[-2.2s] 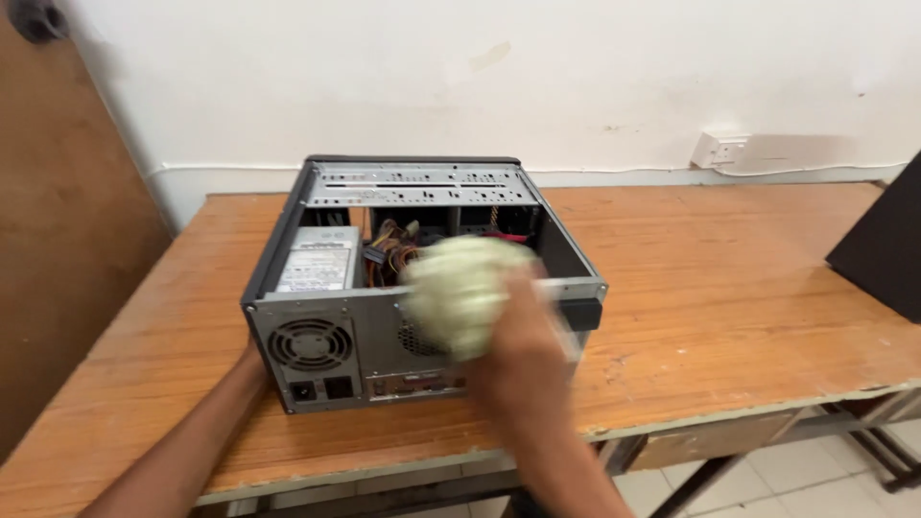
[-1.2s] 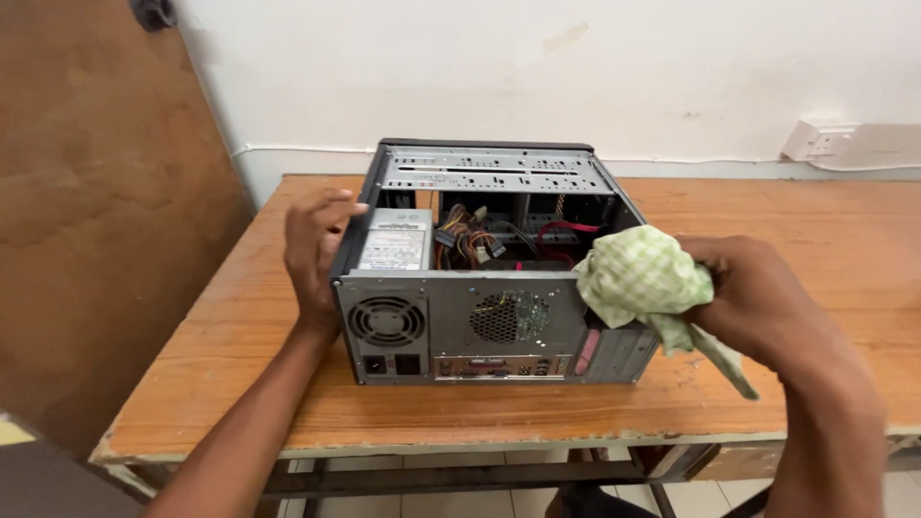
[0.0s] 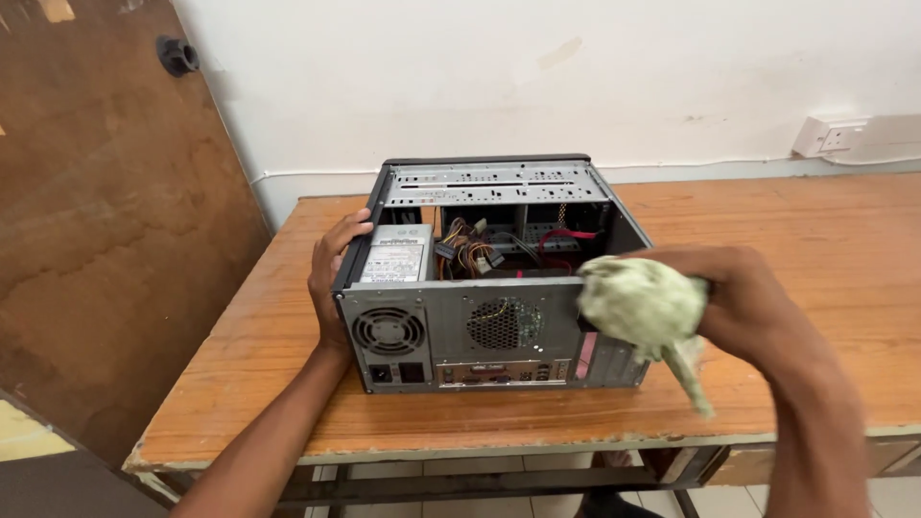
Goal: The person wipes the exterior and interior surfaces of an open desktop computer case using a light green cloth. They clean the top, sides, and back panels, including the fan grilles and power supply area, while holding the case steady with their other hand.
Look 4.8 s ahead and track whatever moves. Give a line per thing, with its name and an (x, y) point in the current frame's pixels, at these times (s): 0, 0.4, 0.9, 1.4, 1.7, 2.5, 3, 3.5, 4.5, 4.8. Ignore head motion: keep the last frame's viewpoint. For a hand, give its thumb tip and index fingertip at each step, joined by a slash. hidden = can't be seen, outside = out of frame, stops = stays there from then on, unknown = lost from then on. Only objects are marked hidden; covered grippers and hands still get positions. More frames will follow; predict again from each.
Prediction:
light green checkered cloth: (643, 305) (350, 327) (500, 295) (594, 298) (409, 310) (591, 299) (460, 303) (424, 298) (480, 315) (591, 302)
left hand: (337, 255)/(371, 232) (379, 255)/(368, 229) (341, 262)/(372, 237) (338, 265)/(367, 240) (353, 264)/(366, 240) (335, 271)/(365, 246) (371, 270)/(370, 244) (377, 280)/(365, 249) (355, 269)/(365, 247) (344, 264)/(366, 245)
right hand: (636, 303)/(607, 259) (382, 314)/(352, 274) (513, 326)/(505, 283) (563, 339)/(579, 309) (439, 331)/(443, 288) (553, 353)/(572, 326) (465, 361)/(494, 309) (453, 341)/(470, 305) (506, 335)/(507, 296) (594, 319)/(586, 293)

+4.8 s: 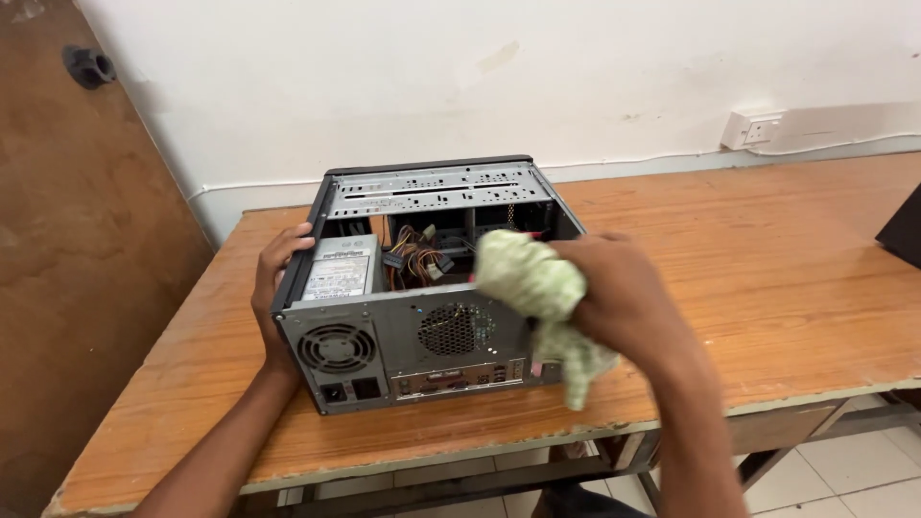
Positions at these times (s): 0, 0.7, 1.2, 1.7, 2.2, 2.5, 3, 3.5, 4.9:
light green checkered cloth: (535, 285) (483, 293) (556, 279) (425, 294) (346, 303) (543, 273) (442, 290) (375, 309) (430, 296)
left hand: (290, 265)/(313, 245) (290, 265)/(310, 243) (313, 264)/(312, 241) (308, 264)/(308, 236) (298, 260)/(309, 235) (284, 259)/(310, 237) (292, 260)/(313, 239) stops
right hand: (539, 301)/(530, 277) (492, 302)/(486, 279) (558, 285)/(548, 256) (457, 311)/(447, 259) (394, 315)/(385, 273) (528, 284)/(525, 262) (458, 316)/(454, 272) (396, 319)/(398, 274) (451, 315)/(458, 284)

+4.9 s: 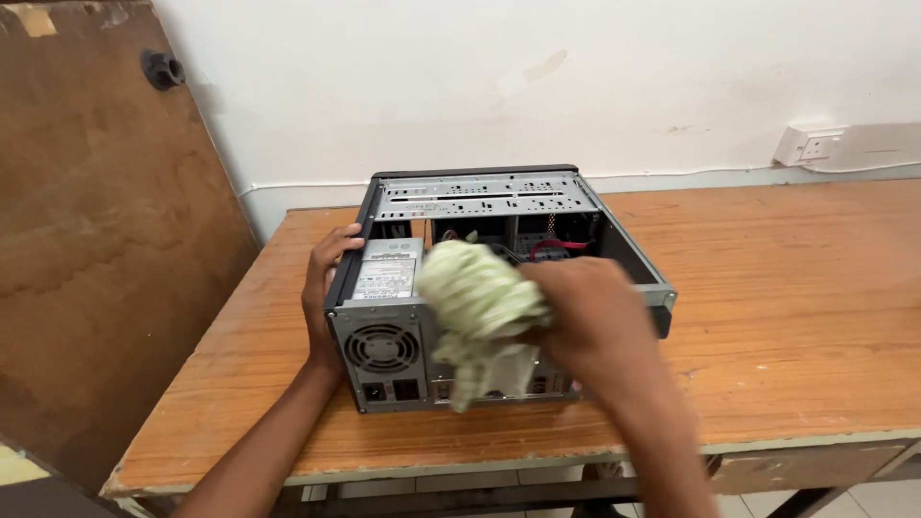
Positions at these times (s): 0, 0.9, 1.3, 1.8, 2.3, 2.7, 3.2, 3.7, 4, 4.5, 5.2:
light green checkered cloth: (479, 307) (364, 323) (559, 283) (413, 333) (500, 347) (349, 378) (629, 332) (673, 323) (592, 301) (448, 298) (452, 324)
left hand: (342, 266)/(360, 244) (391, 286)/(359, 242) (354, 266)/(358, 243) (371, 275)/(355, 241) (358, 271)/(356, 244) (342, 266)/(347, 242) (289, 337)/(277, 332) (619, 471)/(590, 428) (521, 387)/(508, 352) (511, 297)/(471, 245) (484, 338)/(480, 293)
right hand: (500, 327)/(508, 296) (424, 336)/(408, 287) (577, 315)/(576, 296) (463, 335)/(447, 282) (546, 358)/(530, 279) (440, 329)/(411, 262) (705, 244)/(716, 242) (687, 230)/(696, 159) (681, 221)/(681, 159) (601, 265)/(620, 274) (628, 249)/(631, 281)

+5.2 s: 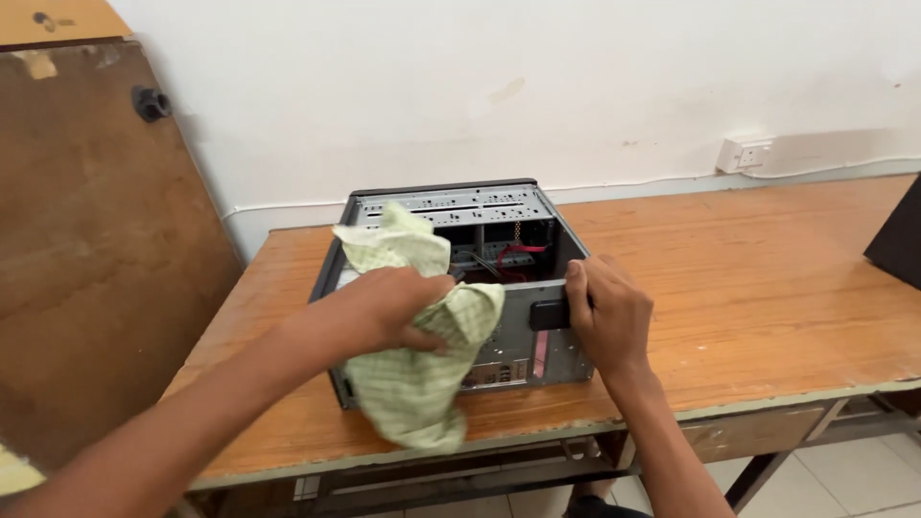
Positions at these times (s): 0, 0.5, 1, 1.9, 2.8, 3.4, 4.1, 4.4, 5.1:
light green checkered cloth: (414, 338) (438, 350) (407, 357) (360, 343) (337, 323) (475, 380) (399, 356) (504, 347) (254, 311)
left hand: (445, 350)/(441, 307) (485, 354)/(476, 325) (427, 340)/(453, 291) (345, 328)/(393, 289) (301, 325)/(345, 287) (545, 342)/(536, 294) (371, 321)/(452, 315) (489, 309)/(552, 292) (185, 267)/(182, 237)
right hand: (573, 260)/(580, 290) (577, 263)/(581, 294) (571, 267)/(570, 292) (566, 270)/(564, 294) (579, 269)/(574, 288) (585, 271)/(581, 290) stops

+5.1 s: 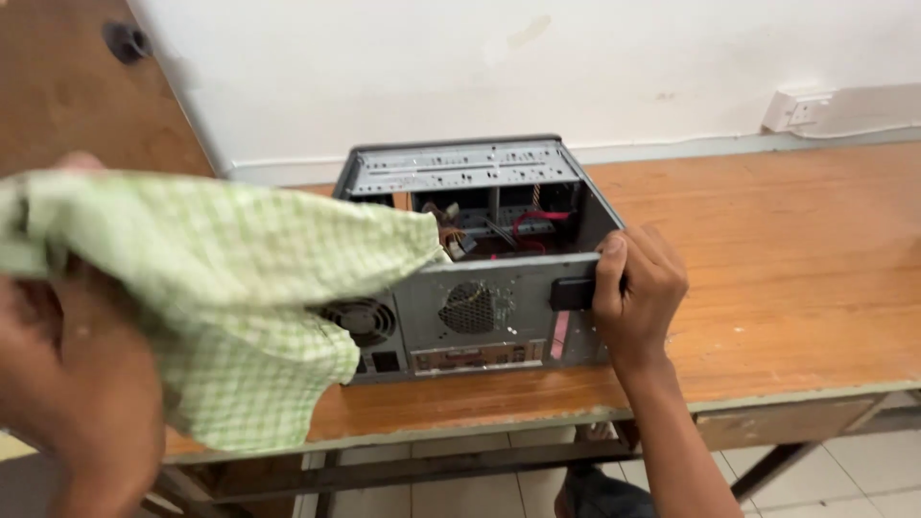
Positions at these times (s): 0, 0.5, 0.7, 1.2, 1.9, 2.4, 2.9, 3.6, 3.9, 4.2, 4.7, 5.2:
light green checkered cloth: (230, 288) (378, 303) (374, 296) (317, 301) (354, 260) (332, 278) (429, 293) (411, 262) (280, 232) (341, 274) (335, 264) (336, 286)
left hand: (143, 237)/(139, 201) (407, 230)/(382, 209) (412, 237)/(395, 206) (274, 257)/(287, 264) (412, 298)/(394, 223) (411, 269)/(402, 260) (485, 267)/(469, 272) (394, 219)/(375, 246) (251, 200)/(250, 147) (344, 221)/(375, 214) (356, 252)/(397, 223) (361, 329)/(387, 287)
right hand: (619, 241)/(608, 264) (616, 239)/(608, 265) (616, 240)/(607, 263) (616, 240)/(608, 259) (625, 238)/(620, 262) (618, 223)/(610, 247) (585, 227)/(595, 283) (583, 227)/(590, 284) stops

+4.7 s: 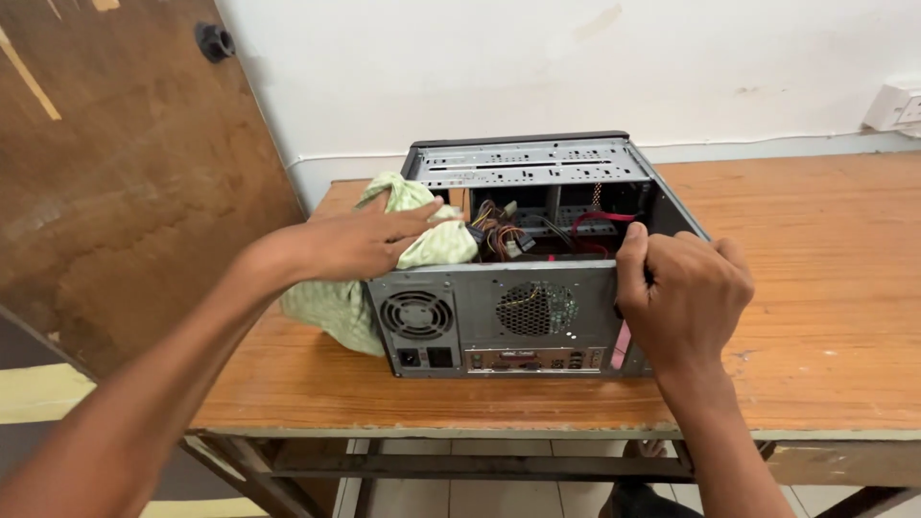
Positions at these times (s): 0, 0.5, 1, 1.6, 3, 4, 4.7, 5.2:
light green checkered cloth: (386, 252) (387, 273) (382, 303) (383, 315) (406, 314) (393, 363) (414, 384) (419, 384)
left hand: (407, 241)/(447, 214) (408, 317)/(436, 278) (412, 345)/(425, 322) (419, 360)/(407, 344) (444, 321)/(420, 308) (396, 328)/(354, 291) (402, 350)/(431, 316) (412, 354)/(439, 320)

